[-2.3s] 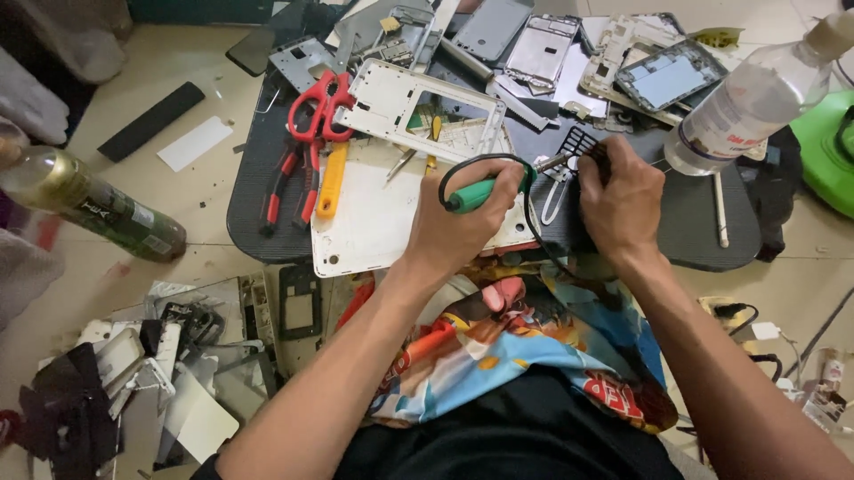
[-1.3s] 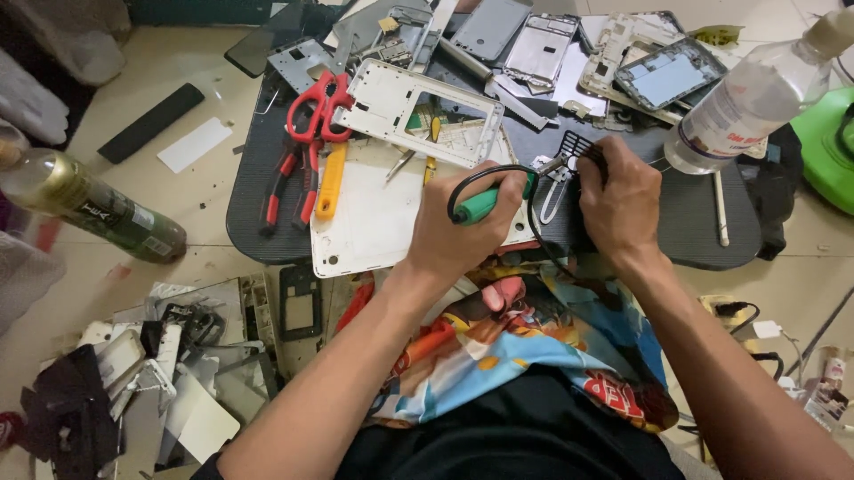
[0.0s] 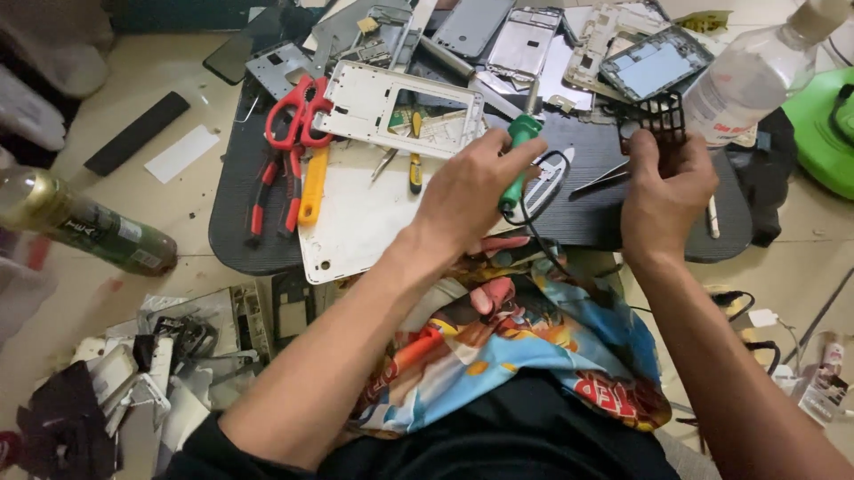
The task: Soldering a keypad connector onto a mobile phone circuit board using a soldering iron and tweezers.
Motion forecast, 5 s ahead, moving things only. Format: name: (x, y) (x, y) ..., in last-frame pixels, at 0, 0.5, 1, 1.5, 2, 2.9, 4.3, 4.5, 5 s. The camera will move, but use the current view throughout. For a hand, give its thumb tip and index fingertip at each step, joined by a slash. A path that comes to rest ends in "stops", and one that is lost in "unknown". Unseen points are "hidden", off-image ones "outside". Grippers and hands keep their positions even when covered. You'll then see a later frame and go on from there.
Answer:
green-handled soldering iron: (523, 137) (556, 142) (565, 148) (549, 152) stops
black keypad grid frame: (653, 121) (636, 139) (642, 137) (677, 142) (630, 154) (547, 177) (540, 178) (542, 184) (556, 177)
metal tweezers: (600, 179) (600, 179) (600, 179) (652, 161) (549, 134) (519, 174) (525, 166) (531, 170) (537, 168)
left hand: (531, 163)/(545, 142) (525, 168)/(567, 156) (519, 166)/(564, 160) (608, 165)/(613, 166) (508, 146)/(513, 157) (508, 163)/(490, 203) (511, 163)/(491, 205) (518, 162)/(499, 211) (519, 161)/(522, 195)
right hand: (643, 136)/(643, 142) (643, 148)/(629, 160) (652, 147)/(637, 157) (698, 148)/(682, 160) (587, 160)/(574, 140) (571, 175)/(543, 156) (567, 166)/(567, 202) (567, 169)/(560, 180) (579, 158)/(570, 176)

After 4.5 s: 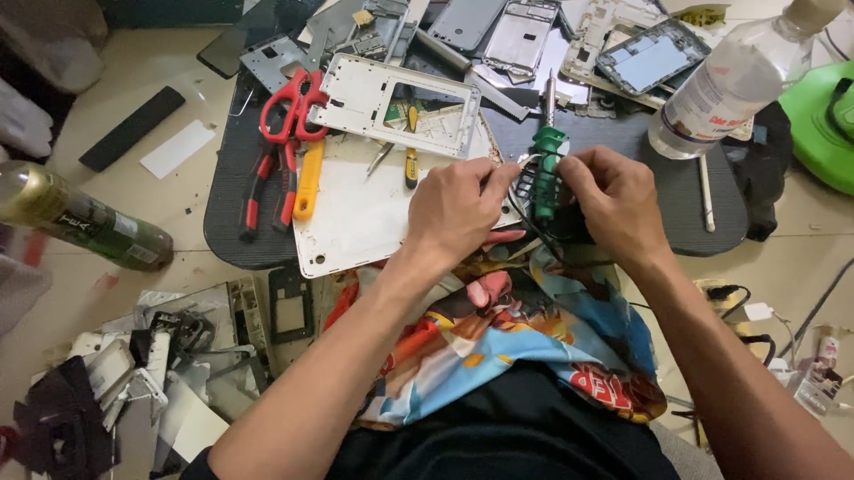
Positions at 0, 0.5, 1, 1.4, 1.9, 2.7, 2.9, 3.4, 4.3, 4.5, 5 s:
black keypad grid frame: (539, 179) (553, 172) (564, 178) (565, 180) (565, 184) (551, 196) (548, 195) (546, 197) (558, 170) (563, 171) (564, 178)
metal tweezers: (522, 163) (527, 161) (535, 167) (536, 170) (536, 175) (500, 140) (501, 140) (498, 140) (484, 138) stops
left hand: (514, 157)/(495, 206) (515, 156)/(518, 190) (527, 172)/(505, 185) (533, 176)/(512, 186) (536, 180)/(510, 187) (542, 179)/(513, 173) (536, 179)/(509, 175) (532, 180)/(510, 178) (528, 167)/(499, 170) stops
right hand: (564, 163)/(557, 174) (576, 153)/(567, 170) (575, 155)/(571, 173) (576, 156)/(571, 178) (562, 155)/(566, 185) (550, 156)/(562, 179) (551, 159)/(555, 169) (546, 173)/(553, 176) (547, 179)/(557, 169) (546, 180)/(550, 168) (550, 181)/(554, 157)

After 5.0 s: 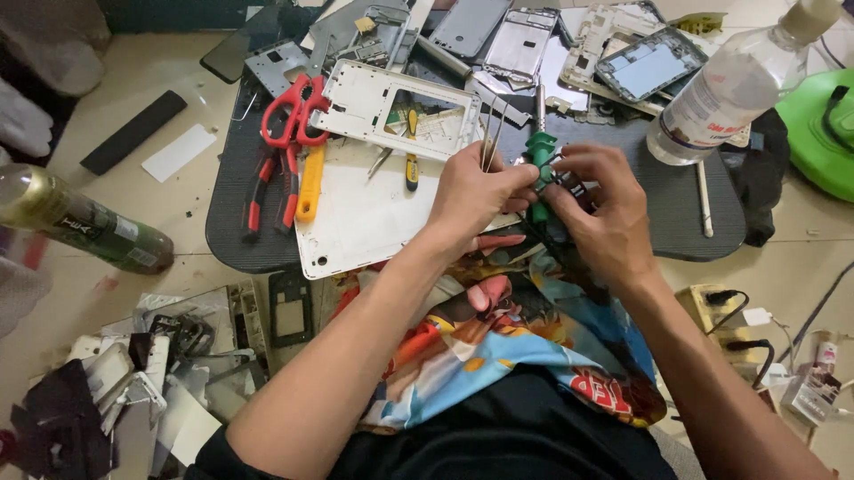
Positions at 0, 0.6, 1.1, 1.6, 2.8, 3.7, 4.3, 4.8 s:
black keypad grid frame: (563, 181) (559, 168) (557, 175) (558, 179) (573, 171) (550, 159) (552, 163) (560, 158)
metal tweezers: (490, 139) (493, 139) (500, 143) (504, 147) (530, 166) (510, 151) (509, 158) (507, 159)
left hand: (532, 173)/(500, 176) (523, 180)/(512, 178) (536, 177)/(511, 179) (536, 179)/(512, 184) (543, 193)/(522, 200) (536, 185)/(516, 199) stops
right hand: (549, 185)/(553, 161) (551, 186)/(569, 143) (557, 176)/(550, 170) (546, 185)/(547, 190) (558, 188)/(555, 202) (554, 168)/(561, 167) (557, 182)/(586, 159) (560, 182)/(592, 150)

